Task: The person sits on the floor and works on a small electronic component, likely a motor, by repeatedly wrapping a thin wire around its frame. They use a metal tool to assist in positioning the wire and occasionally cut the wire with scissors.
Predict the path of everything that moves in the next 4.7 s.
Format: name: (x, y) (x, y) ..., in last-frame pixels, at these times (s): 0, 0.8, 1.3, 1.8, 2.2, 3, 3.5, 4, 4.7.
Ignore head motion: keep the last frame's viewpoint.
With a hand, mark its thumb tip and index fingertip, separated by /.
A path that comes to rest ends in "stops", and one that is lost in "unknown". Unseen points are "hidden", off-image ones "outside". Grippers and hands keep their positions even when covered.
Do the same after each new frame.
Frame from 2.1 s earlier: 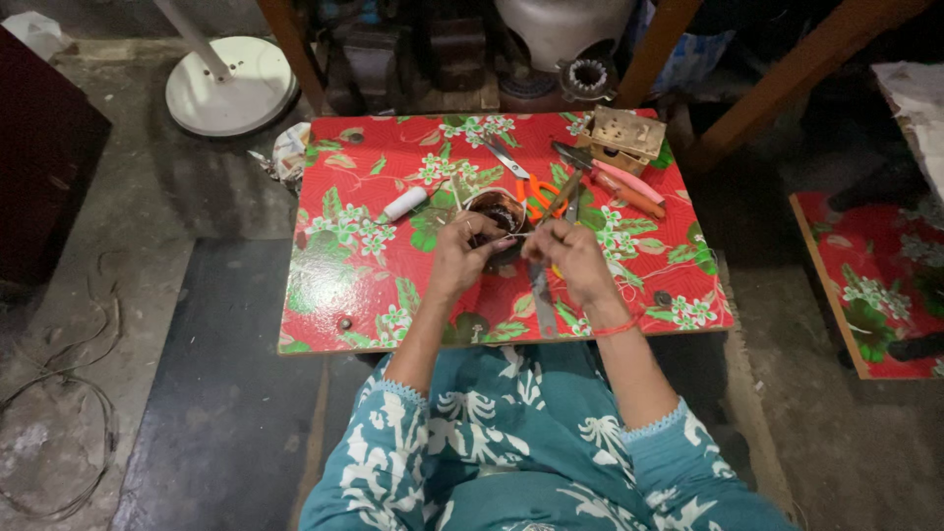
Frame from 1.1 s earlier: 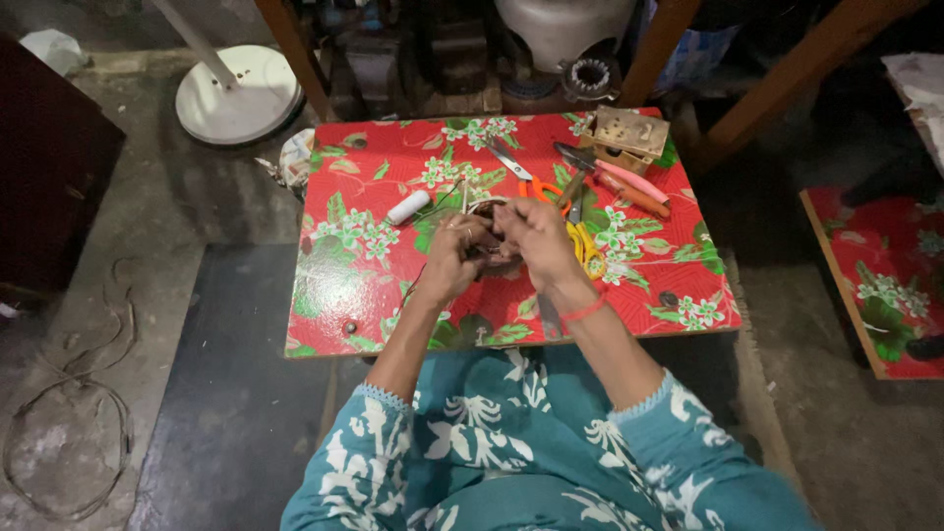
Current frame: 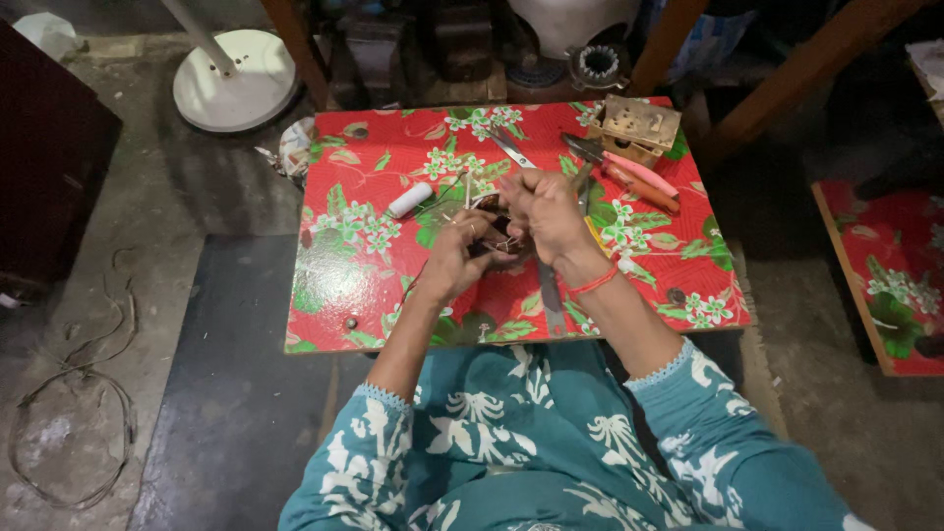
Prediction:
white binding thread: (509, 240) (511, 248) (513, 253) (511, 261) (508, 268) (512, 259) (523, 272) stops
right hand: (505, 178)/(511, 201) (506, 243)/(508, 263) (520, 249)/(517, 262) (520, 196)/(518, 220) (500, 293)/(503, 297) (518, 213)/(525, 212) (509, 210)/(527, 184) (500, 218)/(511, 197) (492, 206)/(509, 196)

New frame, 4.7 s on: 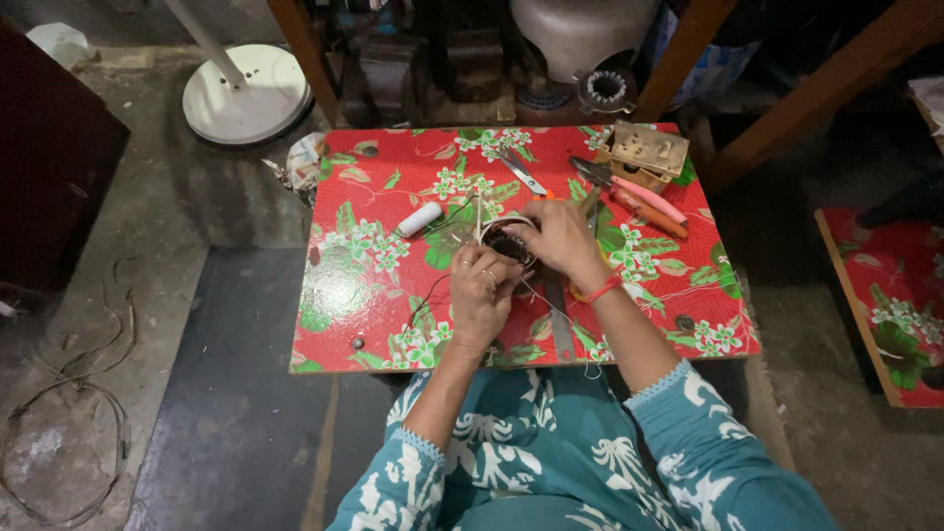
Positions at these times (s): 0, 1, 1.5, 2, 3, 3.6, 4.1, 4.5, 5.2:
right hand: (506, 227)/(523, 217) (509, 230)/(522, 218) (516, 238)/(526, 218) (662, 258)/(663, 256) (578, 299)/(582, 288) (585, 294)/(591, 292) (551, 311)/(558, 314) (546, 305)/(554, 307) (544, 301)/(551, 299)

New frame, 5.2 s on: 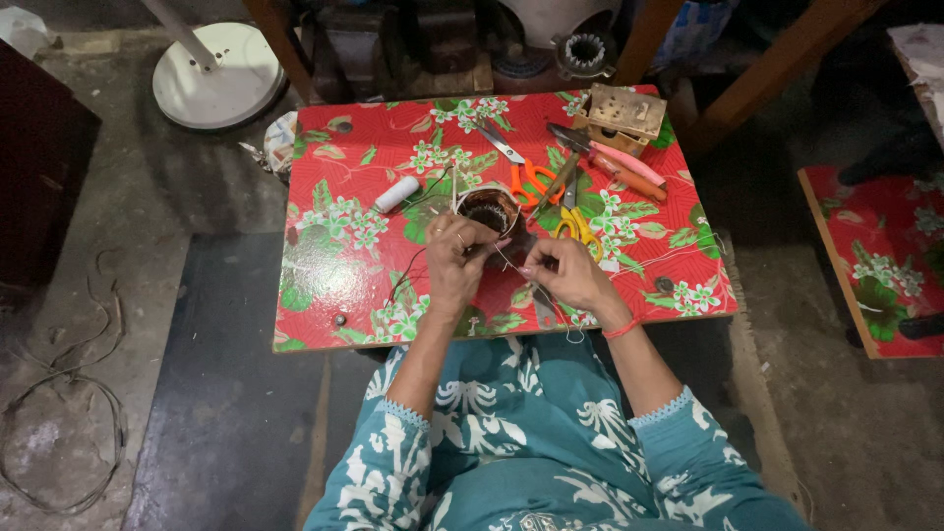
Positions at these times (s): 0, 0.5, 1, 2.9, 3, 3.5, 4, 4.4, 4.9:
white binding thread: (510, 264) (507, 265) (522, 281) (692, 260) (649, 282) (504, 255) (496, 259) (508, 278) (652, 242)
right hand: (527, 271)/(533, 270) (520, 266)/(528, 261) (515, 250)/(520, 218) unknown

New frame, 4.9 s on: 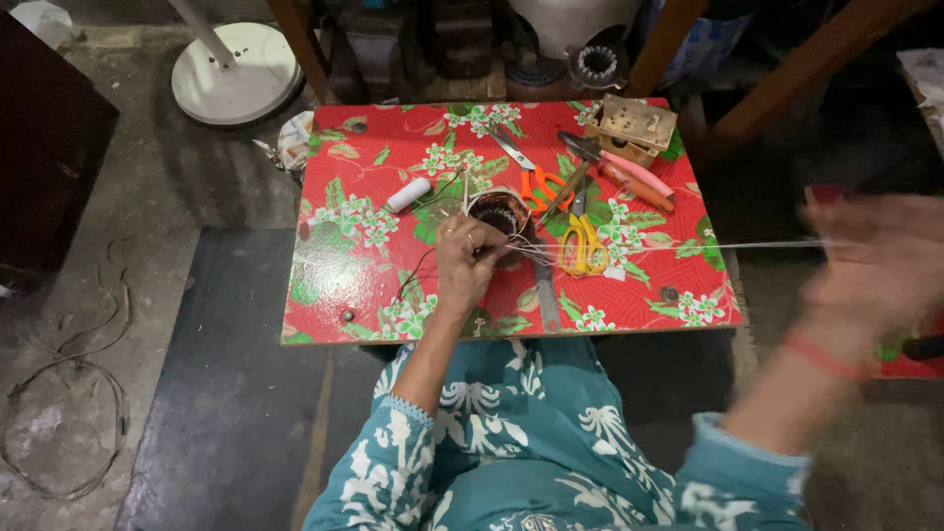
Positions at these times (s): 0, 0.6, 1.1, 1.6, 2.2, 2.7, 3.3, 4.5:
white binding thread: (664, 246) (560, 274) (554, 275) (552, 269) (553, 258) (551, 252) (571, 235) (539, 252)
right hand: (888, 209)/(858, 201) (743, 191)/(736, 193) (608, 273)/(620, 256) (597, 293)/(602, 288) (739, 221)/(748, 219) (599, 252)/(604, 239) (647, 238)/(654, 238) (570, 263)/(566, 267)

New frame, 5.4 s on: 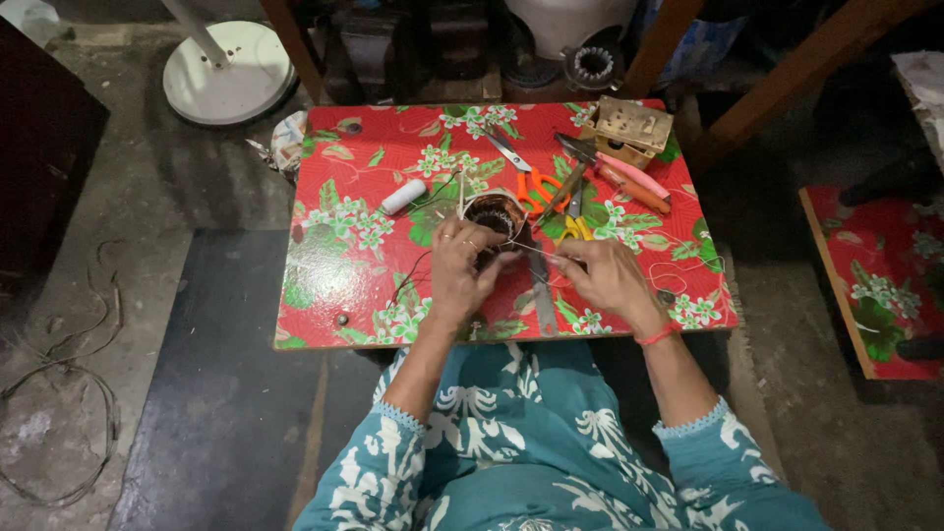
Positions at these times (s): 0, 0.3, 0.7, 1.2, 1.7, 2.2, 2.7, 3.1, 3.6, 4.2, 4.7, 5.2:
copper-wound motor stator: (493, 221) (493, 220) (511, 225) stops
white binding thread: (533, 249) (536, 250) (532, 251) (528, 270) (529, 271) (534, 242) (529, 259) (526, 287) (517, 288) (517, 269) (506, 284) (514, 302)
white thread spool: (403, 196) (403, 196) (412, 195) (442, 175) (474, 150) (485, 141) stops
right hand: (552, 261)/(558, 255) (556, 257)/(559, 252) (551, 260)/(555, 266) (543, 292)/(546, 295) (549, 294)/(550, 302) (563, 234)/(562, 242) (547, 269)/(543, 275) (537, 318)/(536, 326) (524, 322)/(526, 323) (524, 280)/(521, 289) (479, 396)/(493, 341) (619, 218)/(632, 203)

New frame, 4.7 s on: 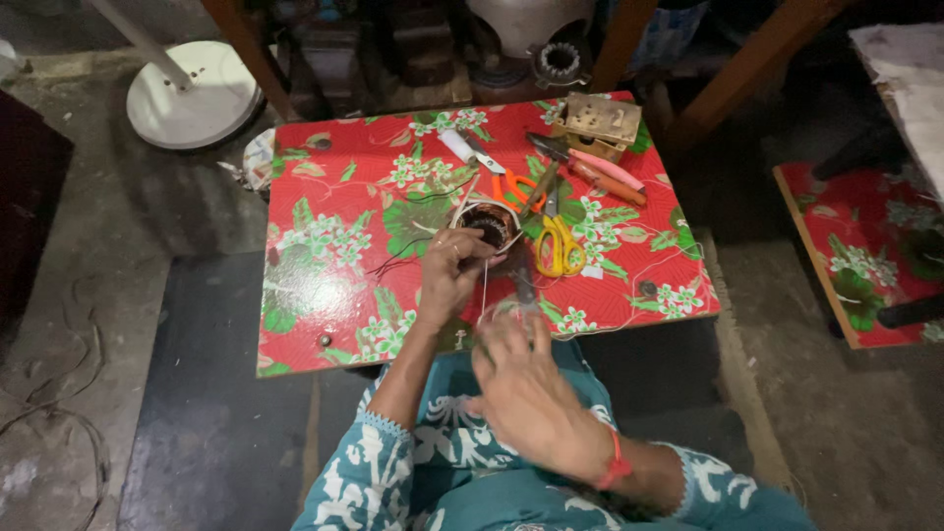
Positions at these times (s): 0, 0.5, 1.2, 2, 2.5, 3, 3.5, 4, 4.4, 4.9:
white binding thread: (485, 289) (495, 307) (498, 309) (496, 322) (495, 307) (492, 298) stops
right hand: (463, 406)/(474, 349) (593, 216)/(605, 200) (587, 224)/(588, 225) (494, 250)/(497, 246) (535, 261)/(535, 256) (532, 287)/(533, 283) stops

